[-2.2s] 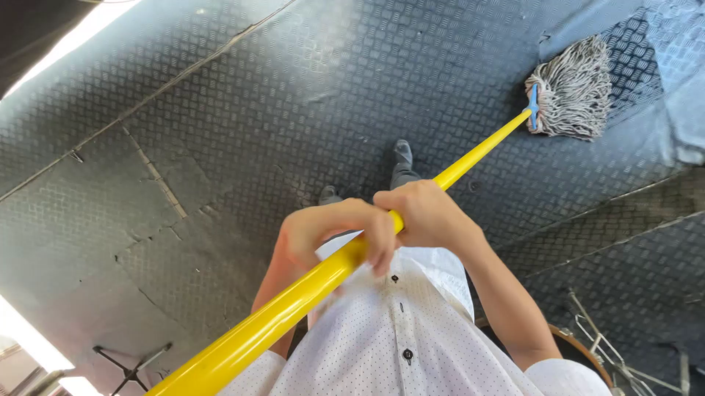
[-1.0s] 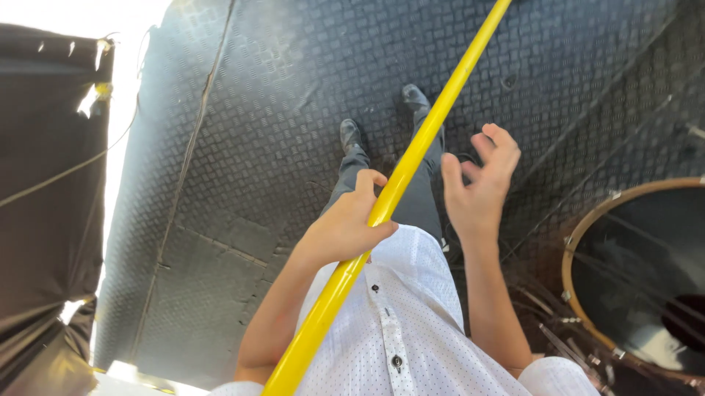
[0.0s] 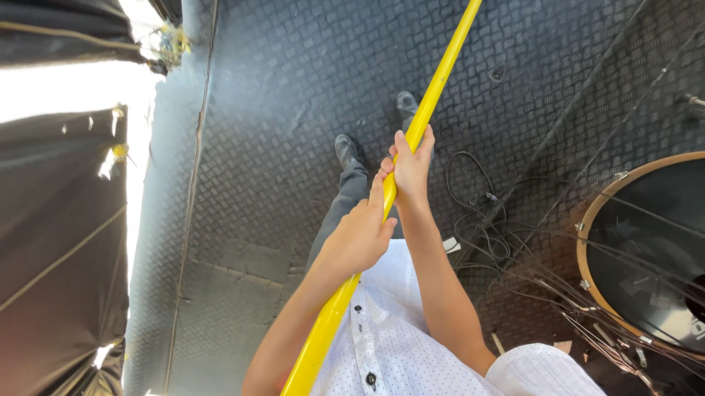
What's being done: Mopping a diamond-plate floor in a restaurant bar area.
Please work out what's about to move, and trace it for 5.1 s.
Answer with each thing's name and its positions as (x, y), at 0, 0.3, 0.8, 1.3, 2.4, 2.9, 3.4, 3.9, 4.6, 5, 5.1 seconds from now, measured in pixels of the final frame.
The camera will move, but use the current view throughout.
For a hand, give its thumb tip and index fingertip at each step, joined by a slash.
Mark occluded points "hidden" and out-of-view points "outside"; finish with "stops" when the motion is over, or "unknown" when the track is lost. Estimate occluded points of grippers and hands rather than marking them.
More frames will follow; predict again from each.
yellow-handled string mop: (418, 128) (436, 101) outside outside (431, 9) outside outside outside outside outside outside
left hand: (390, 225)/(374, 171) (411, 201)/(388, 153) (522, 56)/(497, 12) outside (385, 113)/(373, 94) outside outside outside outside outside outside
right hand: (399, 133)/(420, 122) (411, 110)/(432, 102) outside outside (394, 36)/(435, 31) outside outside outside outside outside outside

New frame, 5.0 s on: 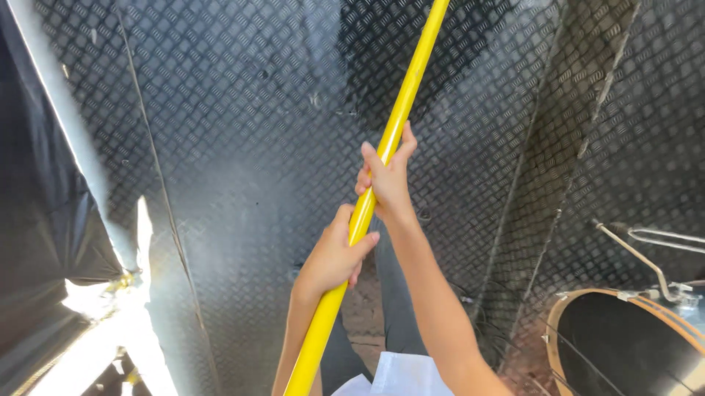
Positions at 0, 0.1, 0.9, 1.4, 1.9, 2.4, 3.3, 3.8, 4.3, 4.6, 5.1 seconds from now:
yellow-handled string mop: (395, 125) (409, 85) (299, 197) (173, 287) (196, 233) (293, 63) (198, 222) (174, 275) (164, 220) (138, 136) outside
left hand: (376, 237)/(365, 225) (389, 193)/(375, 183) (267, 293)/(267, 279) (134, 395)/(144, 377) (157, 350)/(163, 330) (272, 179)/(261, 175) (189, 334)/(196, 320) (184, 379)/(184, 371) (184, 323)/(180, 320) (149, 246)/(153, 243) (169, 104)/(168, 115)
right hand: (363, 152)/(400, 129) (379, 103)/(416, 86) (280, 202)/(324, 178) (162, 298)/(209, 262) (183, 249)/(231, 217) (268, 92)/(316, 69) (197, 235)/(223, 205) (179, 280)/(196, 257) (169, 232)/(185, 220) (145, 154)/(160, 144) (156, 19)/outside

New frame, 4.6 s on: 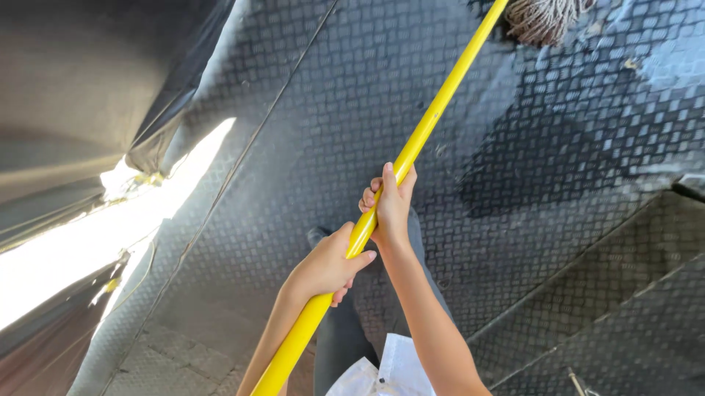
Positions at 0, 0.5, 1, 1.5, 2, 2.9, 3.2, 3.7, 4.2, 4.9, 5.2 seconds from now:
yellow-handled string mop: (408, 156) (499, 71) (480, 98) (374, 187) (217, 264) (260, 173) (315, 82) (351, 18) (294, 61) (125, 196) (139, 186)
left hand: (374, 252)/(362, 244) (470, 166)/(450, 164) (451, 192)/(433, 192) (339, 278)/(328, 271) (181, 357)/(175, 351) (228, 261)/(225, 254) (282, 173)/(277, 171) (318, 105)/(315, 110) (250, 152)/(247, 160) (67, 283)/(71, 286) (86, 270)/(87, 275)
right hand: (388, 164)/(395, 159) (476, 82)/(494, 76) (449, 111)/(481, 96) (348, 195)/(382, 177) (204, 271)/(238, 247) (241, 191)/(281, 165) (290, 104)/(333, 81) (324, 34)/(365, 25) (265, 81)/(311, 60) (97, 212)/(147, 191) (113, 201)/(163, 181)

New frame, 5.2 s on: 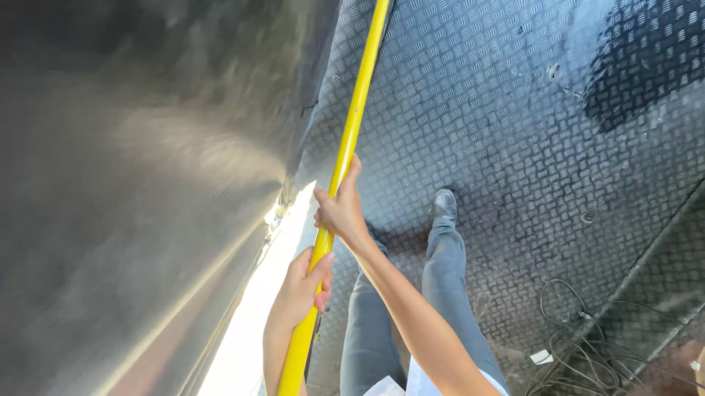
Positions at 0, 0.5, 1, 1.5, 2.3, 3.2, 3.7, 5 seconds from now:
yellow-handled string mop: (345, 157) (371, 5) outside outside (418, 163) (419, 343) (433, 329) (456, 275)
left hand: (331, 255)/(329, 263) (354, 102)/(352, 116) outside (397, 32)/(399, 49) (404, 255)/(395, 258) outside outside (424, 339)/(414, 341)
right hand: (317, 187)/(353, 152) (336, 47)/(381, 7) outside outside (390, 188)/(416, 156) (392, 347)/(416, 322) (406, 333)/(428, 310) (429, 278)/(458, 261)

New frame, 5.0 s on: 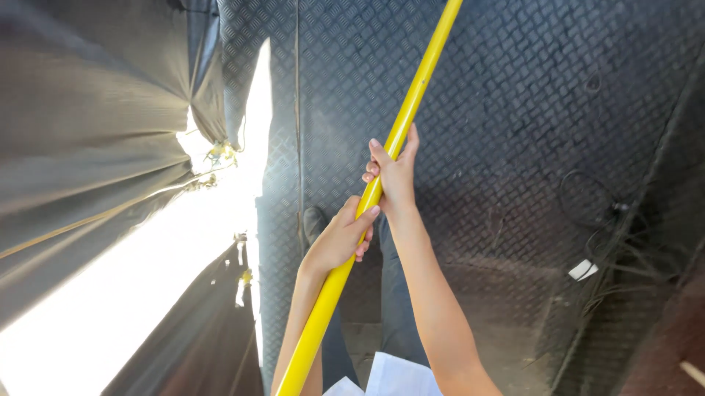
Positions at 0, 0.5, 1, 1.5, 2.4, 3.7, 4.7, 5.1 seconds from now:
yellow-handled string mop: (401, 128) (353, 211) (426, 135) (512, 67) (589, 222) (527, 350) (627, 144) (603, 244)
left hand: (377, 208)/(369, 218) (321, 301)/(314, 303) (401, 219)/(389, 226) (500, 145)/(483, 157) (610, 297)/(589, 300) outside (640, 222)/(619, 230) (611, 319)/(592, 324)
right hand: (373, 144)/(408, 124) (328, 225)/(352, 210) (400, 147)/(421, 137) (475, 83)/(500, 69) (565, 231)/(573, 202) (509, 366)/(519, 332) (603, 149)/(603, 138) (580, 245)/(579, 230)

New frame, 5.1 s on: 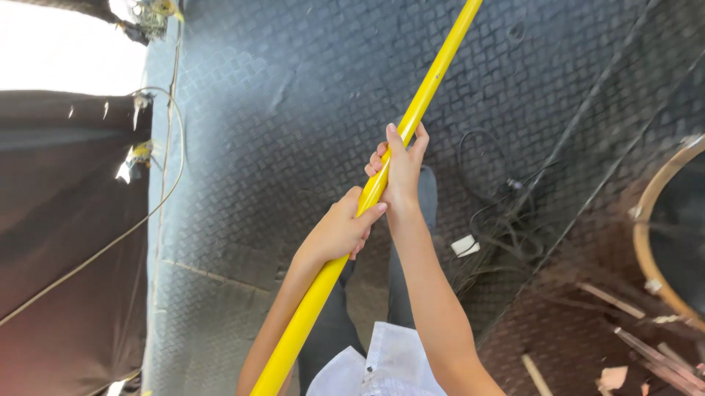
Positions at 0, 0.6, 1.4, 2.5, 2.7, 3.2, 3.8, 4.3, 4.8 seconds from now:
yellow-handled string mop: (410, 122) (369, 205) outside (363, 171) (362, 177) (434, 127) outside outside (381, 20)
left hand: (384, 204)/(369, 211) (343, 294)/(327, 289) (541, 44)/(517, 54) (308, 250)/(293, 250) (306, 256)/(291, 256) (374, 213)/(358, 214) outside (555, 15)/(518, 33) (312, 102)/(300, 119)
right hand: (392, 125)/(407, 119) (353, 213)/(367, 204) outside (345, 177)/(374, 170) (342, 185)/(372, 177) (403, 138)/(427, 135) outside outside (342, 46)/(400, 38)

